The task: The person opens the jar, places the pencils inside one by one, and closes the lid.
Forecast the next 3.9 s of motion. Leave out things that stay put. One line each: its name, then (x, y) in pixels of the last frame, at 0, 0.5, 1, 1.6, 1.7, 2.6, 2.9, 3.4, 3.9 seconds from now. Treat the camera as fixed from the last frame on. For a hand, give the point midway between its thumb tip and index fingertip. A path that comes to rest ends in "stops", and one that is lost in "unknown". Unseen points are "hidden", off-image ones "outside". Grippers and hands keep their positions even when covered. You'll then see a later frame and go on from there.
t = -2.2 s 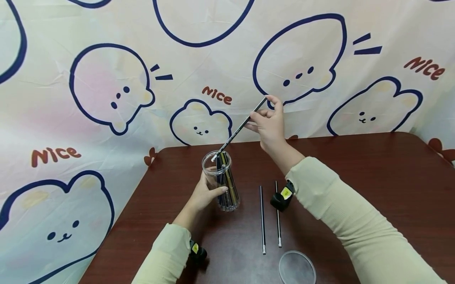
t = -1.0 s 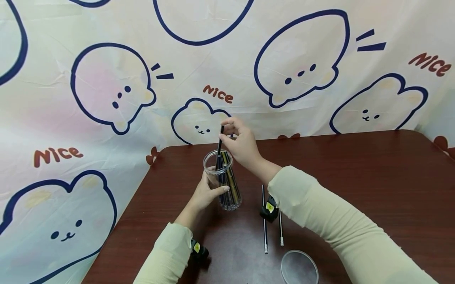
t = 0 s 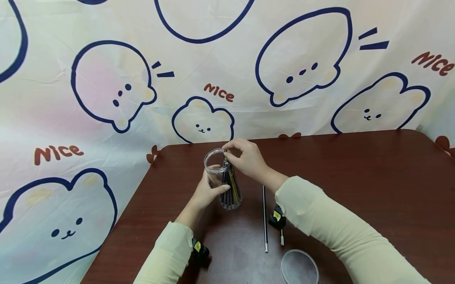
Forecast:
black and gold striped pencil: (280, 213) (280, 213) (280, 213) (280, 213) (280, 213) (281, 212) (284, 211) (283, 208) (280, 191)
right hand: (219, 151) (237, 150) (257, 158) (271, 170) (272, 173) (273, 191) (273, 191) (274, 184) (273, 164)

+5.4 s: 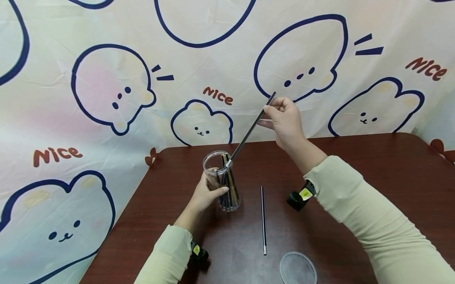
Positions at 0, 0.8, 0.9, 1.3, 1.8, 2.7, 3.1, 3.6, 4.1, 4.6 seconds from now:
black and gold striped pencil: (251, 129) (232, 136) (229, 138) (222, 147) (225, 159) (229, 178) hidden hidden hidden hidden
right hand: (262, 106) (236, 116) (231, 117) (215, 125) (210, 137) (225, 156) (243, 162) (255, 171) (256, 186) (257, 200)

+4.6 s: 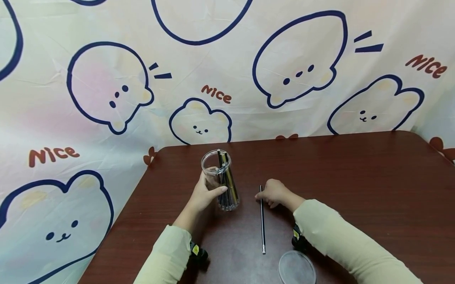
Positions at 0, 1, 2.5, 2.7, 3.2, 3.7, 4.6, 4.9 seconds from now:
blue striped pencil: (262, 219) (270, 215) (263, 174) (261, 168) (256, 146) (252, 128) (236, 118) (232, 119)
right hand: (255, 199) (260, 191) (264, 142) (263, 135) (266, 115) (267, 100) (242, 92) (236, 93)

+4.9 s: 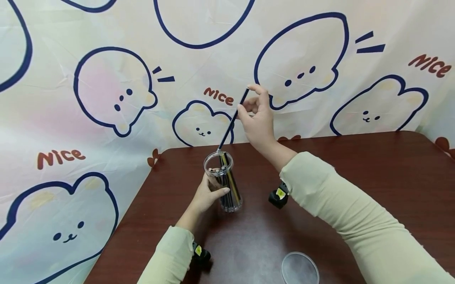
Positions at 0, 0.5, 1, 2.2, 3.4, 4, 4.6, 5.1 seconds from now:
blue striped pencil: (233, 121) (226, 135) (227, 168) (229, 180) hidden hidden hidden hidden
right hand: (237, 95) (224, 111) (217, 145) (218, 157) (223, 157) (259, 180) (285, 216) (291, 250)

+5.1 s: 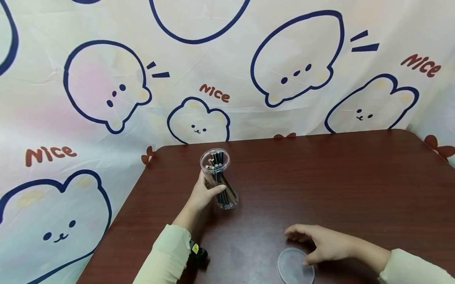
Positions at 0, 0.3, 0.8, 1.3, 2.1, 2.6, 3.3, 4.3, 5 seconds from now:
round clear plastic lid: (296, 267) (296, 267) (296, 267) (290, 260) (269, 217) (253, 187) (227, 159) (213, 159) (214, 160)
right hand: (288, 247) (289, 259) (289, 270) (284, 258) (265, 217) (249, 187) (222, 160) (207, 159) (205, 161)

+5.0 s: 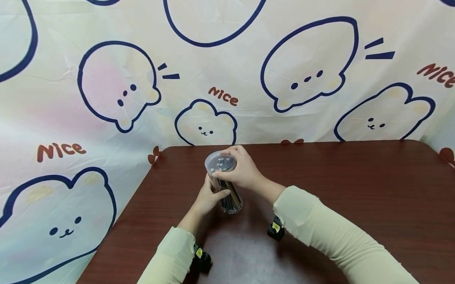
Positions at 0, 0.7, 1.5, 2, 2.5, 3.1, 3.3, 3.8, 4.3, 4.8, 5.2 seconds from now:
right hand: (212, 164) (216, 158) (218, 157) (217, 157) (216, 158) (215, 160) (213, 161) (212, 161) (212, 163) (213, 162) (212, 156)

